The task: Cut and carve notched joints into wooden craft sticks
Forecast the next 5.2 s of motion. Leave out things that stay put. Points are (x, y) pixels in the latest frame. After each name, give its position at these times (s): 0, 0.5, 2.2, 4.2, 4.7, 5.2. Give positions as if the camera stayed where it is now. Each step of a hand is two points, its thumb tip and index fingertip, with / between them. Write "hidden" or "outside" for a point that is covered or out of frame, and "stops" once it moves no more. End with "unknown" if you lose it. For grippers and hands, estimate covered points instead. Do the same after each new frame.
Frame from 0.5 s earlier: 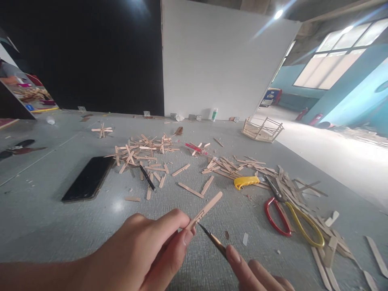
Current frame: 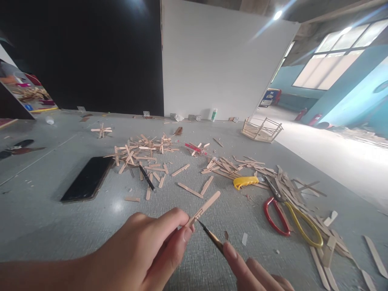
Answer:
notched wooden craft stick: (204, 209) (196, 206) (193, 210) (189, 211) (191, 209) (193, 211)
slim metal carving tool: hidden (202, 225) (202, 216) (195, 212) (195, 214) (194, 217)
left hand: (188, 228)/(180, 253) (193, 218)/(183, 244) (191, 217)/(182, 239) (187, 217)/(181, 239) (189, 217)/(183, 236) (190, 218)/(181, 242)

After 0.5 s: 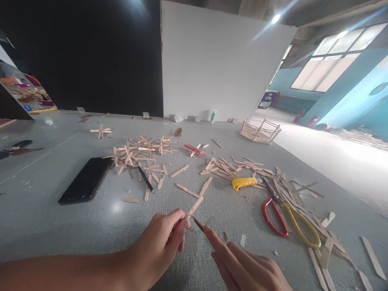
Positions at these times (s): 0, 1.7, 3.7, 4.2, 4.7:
notched wooden craft stick: (195, 207) (192, 211) (188, 212) (190, 210) (191, 212)
slim metal carving tool: (201, 226) (201, 217) (194, 213) (193, 215) (193, 218)
right hand: (219, 263)/(210, 228) (213, 218)/(194, 219) (205, 213)/(192, 220) unknown

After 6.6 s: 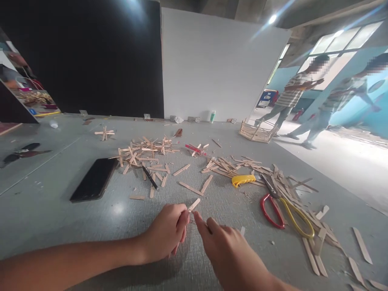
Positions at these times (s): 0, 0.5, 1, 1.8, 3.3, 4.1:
slim metal carving tool: (193, 213) hidden hidden (201, 217) (193, 209) hidden

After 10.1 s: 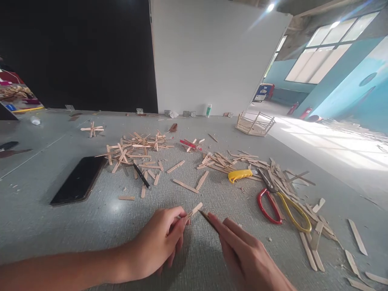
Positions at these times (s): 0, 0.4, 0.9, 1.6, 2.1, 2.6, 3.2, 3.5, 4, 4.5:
slim metal carving tool: (208, 220) (196, 222) (196, 221) (193, 218) (191, 216) (194, 218) (199, 221) (202, 222) (202, 220) (197, 223)
right hand: (224, 237)/(206, 214) (215, 242)/(197, 224) (214, 238)/(195, 221) (212, 230)/(202, 231) (216, 241)/(195, 226) unknown

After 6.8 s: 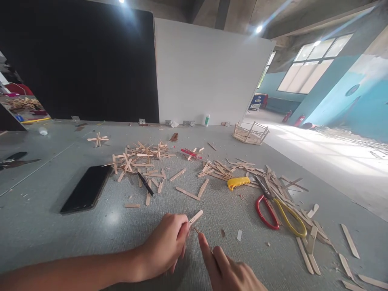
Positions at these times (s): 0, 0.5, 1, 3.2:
slim metal carving tool: (197, 231) (197, 225) (196, 218) (196, 224)

